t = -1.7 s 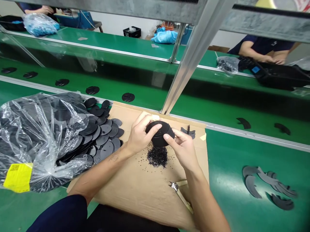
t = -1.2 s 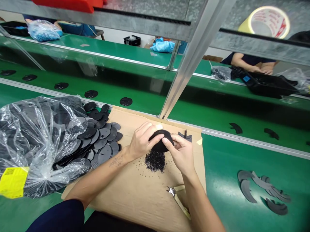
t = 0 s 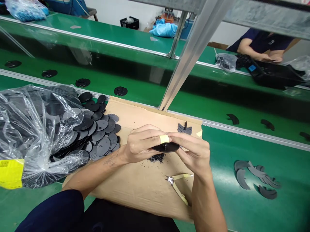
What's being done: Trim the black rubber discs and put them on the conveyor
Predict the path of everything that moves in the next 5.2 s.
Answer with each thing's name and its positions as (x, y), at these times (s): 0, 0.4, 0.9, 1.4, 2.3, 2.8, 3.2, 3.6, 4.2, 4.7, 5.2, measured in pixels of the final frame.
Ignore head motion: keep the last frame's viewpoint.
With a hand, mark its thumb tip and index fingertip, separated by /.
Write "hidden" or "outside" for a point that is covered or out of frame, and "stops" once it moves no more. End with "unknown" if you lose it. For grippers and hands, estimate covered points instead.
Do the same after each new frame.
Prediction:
black rubber disc with curved piece: (165, 146) (166, 144) (164, 141) (162, 148) (163, 175) (159, 164) (157, 154) (154, 151) (156, 148) (160, 148) (160, 150)
yellow-handled cutters: (176, 184) (176, 184) (176, 184) (176, 184) (176, 184) (176, 184) (176, 183) (170, 157) (165, 153) (171, 153) (172, 155)
left hand: (171, 147)/(174, 141) (172, 145)/(174, 139) (171, 145)/(172, 136) (170, 142)/(172, 144) (168, 168)/(167, 162) (156, 153)/(158, 145) (149, 146)/(153, 145) (151, 153)/(153, 147) (152, 153)/(153, 146) (152, 152)/(153, 144) (153, 153)/(151, 154)
right hand: (171, 142)/(164, 137) (171, 141)/(164, 137) (170, 140)/(167, 134) (172, 143)/(167, 144) (174, 160)/(171, 164) (171, 185)/(175, 160) (176, 183)/(174, 174) (165, 159)/(167, 152) (161, 155)/(161, 148) (166, 155)/(165, 146) (164, 157)/(164, 147)

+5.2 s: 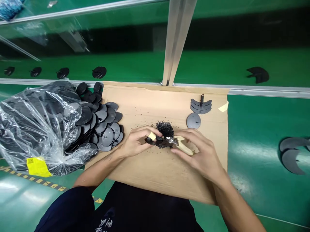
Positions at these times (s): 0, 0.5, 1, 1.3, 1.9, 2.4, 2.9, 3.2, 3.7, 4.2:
black rubber disc with curved piece: (158, 141) (162, 141) (161, 147) (160, 147) (150, 136) (119, 67) (118, 74) (94, 78) stops
yellow-handled cutters: (180, 144) (181, 143) (174, 146) (174, 146) (178, 136) (187, 157) (190, 171) (198, 166) stops
curved black rubber piece: (258, 74) (258, 74) (258, 74) (258, 74) (258, 74) (258, 74) (258, 74) (258, 74) (263, 62) (282, 113)
left hand: (157, 141)/(156, 142) (155, 140)/(160, 137) (157, 144)/(160, 143) (157, 146)/(158, 144) (144, 123)/(147, 128) (134, 74)/(136, 67) (132, 73)/(132, 71) (109, 93)/(111, 92) (85, 138)/(93, 137) (98, 115)/(99, 112)
right hand: (173, 145)/(172, 133) (179, 139)/(176, 134) (173, 140)/(170, 137) (172, 140)/(170, 137) (174, 137)/(175, 128) (188, 156)/(183, 143) (190, 167)/(189, 153) (243, 108)/(233, 107) (247, 45)/(245, 72) (291, 84)/(280, 111)

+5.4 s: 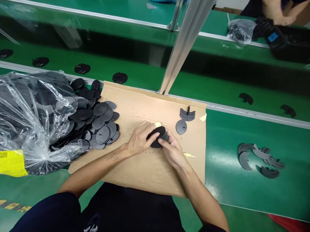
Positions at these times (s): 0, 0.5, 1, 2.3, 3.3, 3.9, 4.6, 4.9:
yellow-handled cutters: (188, 155) (188, 155) (188, 155) hidden hidden (179, 158) (171, 147) (171, 144)
curved black rubber piece: (159, 139) (160, 139) (158, 138) (158, 143) (158, 143) (152, 140) stops
black rubber disc: (156, 133) (158, 135) (157, 136) (158, 142) (157, 142) (151, 139) stops
left hand: (159, 133)/(162, 125) (159, 133)/(161, 125) (160, 135)/(160, 130) (161, 145)/(164, 137) (162, 145)/(165, 136) (159, 142)/(159, 134) (160, 146)/(159, 140) (160, 145)/(158, 139)
right hand: (157, 137)/(158, 128) (161, 133)/(157, 130) (160, 136)/(158, 133) (163, 141)/(158, 138) (163, 145)/(160, 136) (180, 159)/(179, 150) (167, 148)/(166, 141) (168, 146)/(170, 140)

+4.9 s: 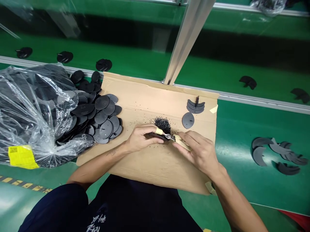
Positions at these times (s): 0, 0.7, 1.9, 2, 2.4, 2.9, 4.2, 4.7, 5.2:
yellow-handled cutters: (178, 140) (179, 142) (182, 143) (182, 144) (182, 141) (188, 154) (194, 154) stops
curved black rubber piece: (158, 137) (162, 137) (168, 143) (168, 145) (170, 145) (145, 74) (129, 66) stops
black rubber disc: (157, 136) (161, 136) (167, 143) (167, 144) (169, 144) (144, 73) (129, 65) stops
curved black rubber piece: (248, 82) (248, 82) (248, 82) (248, 82) (248, 82) (248, 82) (252, 77) (232, 94) (199, 121)
left hand: (165, 141)/(164, 135) (165, 138)/(167, 131) (161, 139)/(171, 137) (161, 141)/(171, 138) (161, 140)/(170, 138) (141, 72)/(145, 70) (109, 112)/(111, 108) (103, 103)/(101, 99) (110, 104)/(104, 93)
right hand: (175, 142)/(176, 135) (174, 139)/(173, 135) (184, 136)/(179, 135) (186, 136)/(180, 137) (189, 133)/(181, 133) (181, 153)/(183, 141) (243, 84)/(235, 82) unknown

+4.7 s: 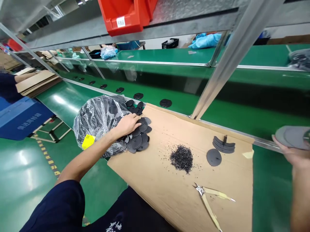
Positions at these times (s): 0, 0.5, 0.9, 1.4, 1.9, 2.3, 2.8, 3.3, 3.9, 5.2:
yellow-handled cutters: (206, 197) (206, 197) (206, 197) (206, 197) (206, 197) (206, 197) (206, 197) (206, 197) (211, 190) (198, 178)
curved black rubber piece: (252, 142) (217, 155) (188, 164) (186, 164) (186, 160) (184, 161) (186, 163) (187, 164) (182, 161) (183, 167)
black rubber disc: hidden (141, 123) (156, 135) (186, 158) (185, 158) (183, 160) (184, 162) (186, 163) (181, 160) (182, 166)
left hand: (139, 124)/(138, 121) (142, 126)/(141, 118) (157, 133)/(158, 130) (181, 157)/(189, 154) (182, 160)/(187, 151) (185, 170)/(189, 161) (184, 169)/(189, 163) (185, 170)/(190, 162) (184, 170)/(187, 164) (184, 170)/(185, 168)

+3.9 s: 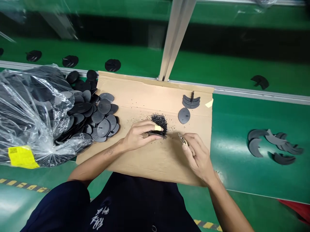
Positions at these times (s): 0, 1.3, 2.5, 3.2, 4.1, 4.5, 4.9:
yellow-handled cutters: (186, 144) (176, 138) (176, 139) (180, 137) (184, 150) stops
curved black rubber piece: (156, 133) (159, 137) (162, 138) (162, 133) (145, 69) (136, 66) (136, 66)
black rubber disc: (155, 133) (158, 136) (161, 137) (161, 133) (144, 68) (136, 65) (136, 65)
black rubber disc: (184, 115) (184, 115) (184, 115) (184, 115) (184, 115) (186, 115) (192, 117)
left hand: (162, 137)/(163, 130) (162, 136)/(162, 134) (158, 137)/(164, 133) (158, 133)/(164, 129) (145, 68)/(146, 65) (116, 104)/(116, 104) (108, 128)/(106, 118)
right hand: (181, 144)/(177, 136) (173, 140)/(174, 133) (174, 136)/(170, 130) (179, 137)/(176, 130) (191, 135)/(190, 127) (188, 113)/(186, 113) (193, 117)/(191, 109)

